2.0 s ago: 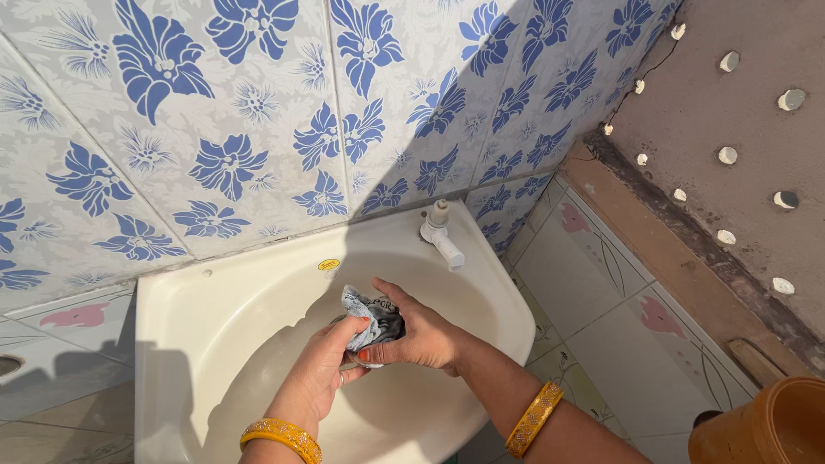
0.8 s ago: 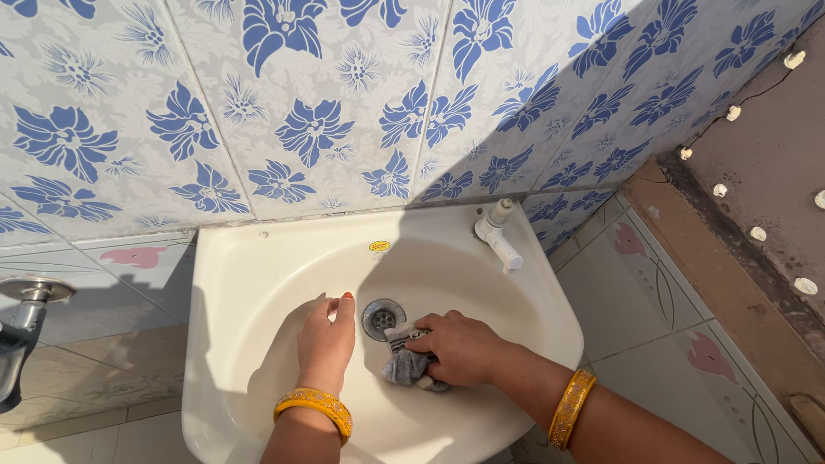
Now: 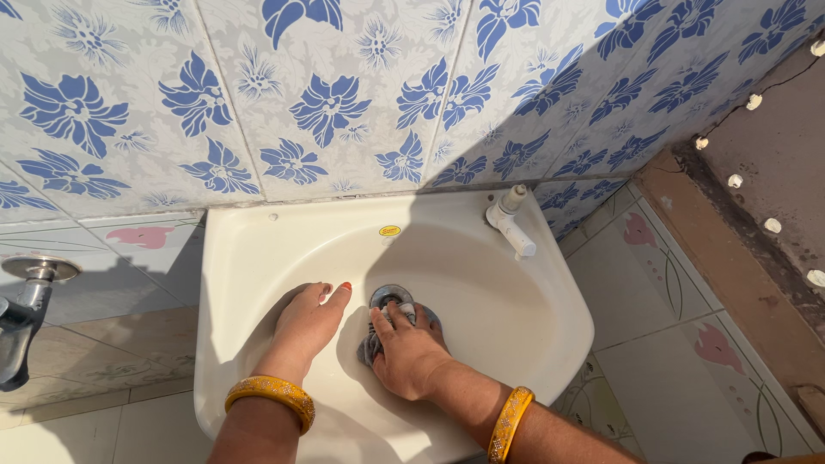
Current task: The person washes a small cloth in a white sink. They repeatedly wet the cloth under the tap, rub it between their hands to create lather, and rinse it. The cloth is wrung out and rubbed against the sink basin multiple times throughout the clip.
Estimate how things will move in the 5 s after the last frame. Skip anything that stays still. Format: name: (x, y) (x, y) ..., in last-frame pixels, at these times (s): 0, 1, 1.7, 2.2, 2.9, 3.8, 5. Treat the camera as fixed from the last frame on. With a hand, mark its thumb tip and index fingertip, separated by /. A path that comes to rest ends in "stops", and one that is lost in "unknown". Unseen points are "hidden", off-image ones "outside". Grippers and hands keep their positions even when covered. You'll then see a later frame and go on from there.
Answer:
small grey patterned cloth: (397, 327) (472, 314) (398, 363) (460, 363) (368, 370) (452, 313) (325, 377)
left hand: (343, 289)/(325, 289) (340, 289)/(320, 292) (333, 284)/(323, 294) (351, 295)/(328, 292) (348, 329)/(332, 323) (349, 322)/(329, 310) (334, 298)/(325, 293)
right hand: (378, 361)/(378, 312) (458, 333)/(436, 294) (386, 386)/(403, 343) (431, 381)/(437, 355) (366, 406)/(361, 364) (437, 354)/(441, 295) (358, 415)/(317, 359)

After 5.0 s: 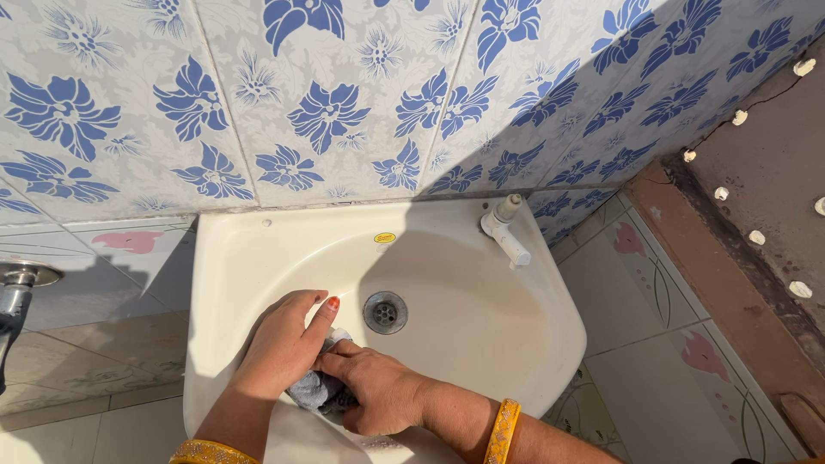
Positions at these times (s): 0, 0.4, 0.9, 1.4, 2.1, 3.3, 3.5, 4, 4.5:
small grey patterned cloth: (321, 382) (348, 418) (471, 314) (470, 307) (522, 224) (413, 381) (259, 443) (272, 231) (285, 231)
left hand: (331, 302)/(320, 297) (328, 303)/(330, 291) (377, 316)/(362, 305) (380, 323)/(357, 311) (490, 284)/(462, 265) (333, 331)/(321, 311) (294, 315)/(295, 299) (247, 279)/(249, 251) (293, 284)/(256, 246)
right hand: (355, 420)/(312, 363) (371, 451)/(326, 413) (451, 357)/(444, 324) (479, 353)/(448, 329) (517, 273)/(510, 220) (423, 412)/(408, 375) outside/(242, 457) (295, 262)/(255, 225) (310, 265)/(275, 238)

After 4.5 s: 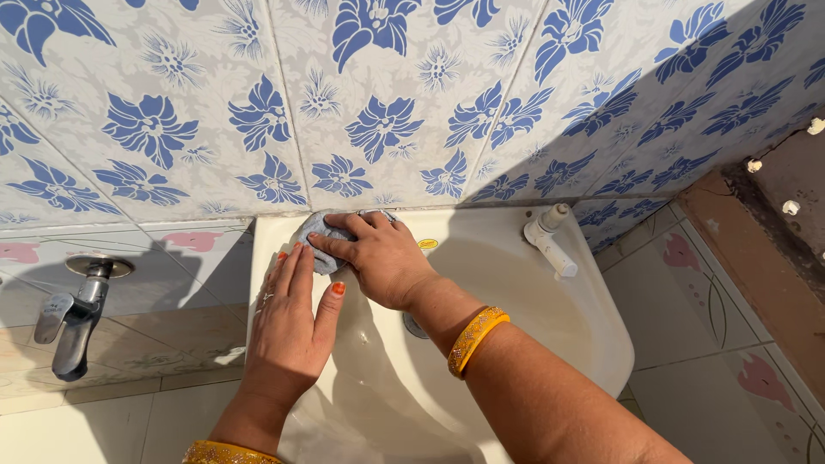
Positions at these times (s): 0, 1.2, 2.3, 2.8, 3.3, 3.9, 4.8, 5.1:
small grey patterned cloth: (329, 236) (465, 303) (443, 319) (459, 343) (408, 427) (447, 385) (502, 332) (384, 345)
left hand: (338, 290)/(303, 250) (401, 318)/(395, 283) (390, 329)/(390, 310) (387, 329)/(390, 312) (365, 312)/(379, 296) (377, 346)/(388, 324) (377, 375)/(367, 353) (392, 347)/(364, 313)
right hand: (352, 269)/(320, 242) (431, 337)/(445, 291) (447, 346)/(446, 305) (450, 356)/(450, 331) (401, 458)/(380, 412) (417, 405)/(425, 369) (495, 362)/(491, 322) (377, 387)/(370, 345)

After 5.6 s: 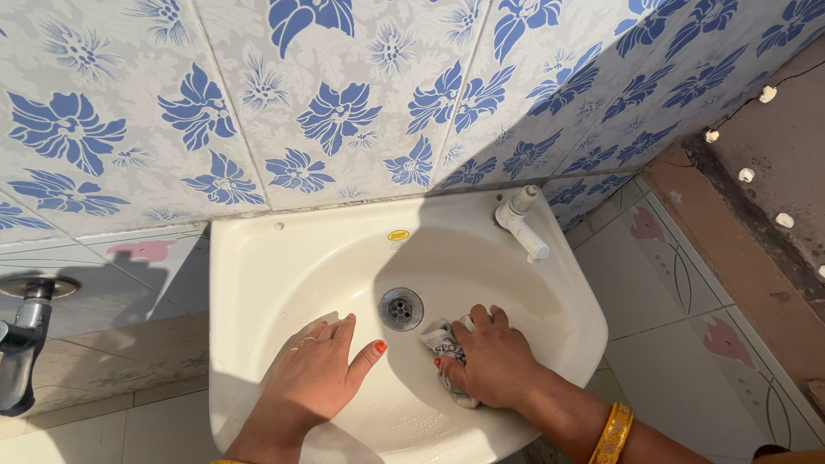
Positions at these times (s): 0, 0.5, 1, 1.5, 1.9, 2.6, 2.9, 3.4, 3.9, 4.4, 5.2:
small grey patterned cloth: (451, 353) (569, 257) (563, 250) (580, 302) (390, 324) (282, 230) (393, 240) (246, 367) (320, 357) (443, 387) (459, 302)
left hand: (377, 343)/(343, 321) (373, 353)/(343, 336) (369, 355)/(341, 340) (370, 361)/(346, 338) (363, 332)/(342, 306) (294, 301)/(271, 252) (303, 300)/(282, 255) (47, 316)/(128, 267) (187, 285)/(205, 264) (306, 365)/(309, 329) (394, 307)/(369, 300)
right hand: (439, 368)/(455, 333) (556, 296)/(552, 262) (551, 270)/(549, 244) (540, 351)/(529, 313) (371, 399)/(354, 342) (280, 282)/(259, 225) (423, 242)/(404, 211) (255, 417)/(211, 392) (208, 433)/(192, 386) (406, 387)/(413, 343) (438, 334)/(449, 286)

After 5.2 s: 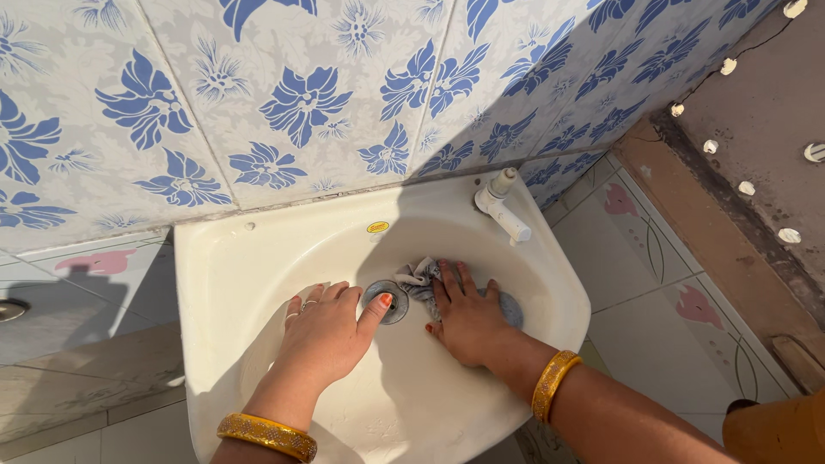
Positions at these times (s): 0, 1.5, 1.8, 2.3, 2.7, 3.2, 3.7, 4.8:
small grey patterned cloth: (447, 291) (380, 388) (437, 346) (455, 312) (471, 275) (553, 296) (552, 242) (350, 403)
left hand: (382, 300)/(356, 294) (361, 304)/(334, 324) (365, 305)/(338, 313) (365, 299)/(338, 298) (363, 293)/(327, 285) (362, 297)/(333, 296) (364, 300)/(336, 304) (345, 350)/(327, 336)
right hand: (427, 325)/(436, 276) (410, 433)/(376, 399) (410, 398)/(410, 350) (423, 362)/(419, 310) (453, 320)/(451, 273) (534, 336)/(542, 283) (539, 279)/(549, 223) (339, 436)/(341, 399)

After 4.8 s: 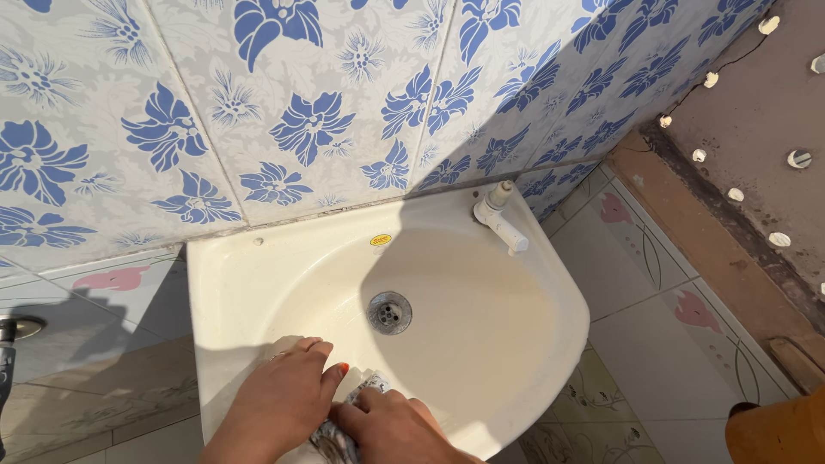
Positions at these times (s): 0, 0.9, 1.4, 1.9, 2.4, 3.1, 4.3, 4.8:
small grey patterned cloth: (349, 416) (394, 454) (262, 430) (385, 459) (398, 462) (549, 363) (416, 317) (358, 323)
left hand: (343, 364)/(325, 351) (292, 429)/(288, 393) (152, 447)/(200, 392) outside/(289, 419) (368, 462)/(331, 430) outside/(442, 415) (323, 398)/(313, 377) (302, 346)/(273, 295)
right hand: (339, 449)/(341, 413) outside/(381, 458) outside/(222, 400) outside outside (531, 394)/(535, 352) (427, 361)/(408, 309) (352, 318)/(338, 296)

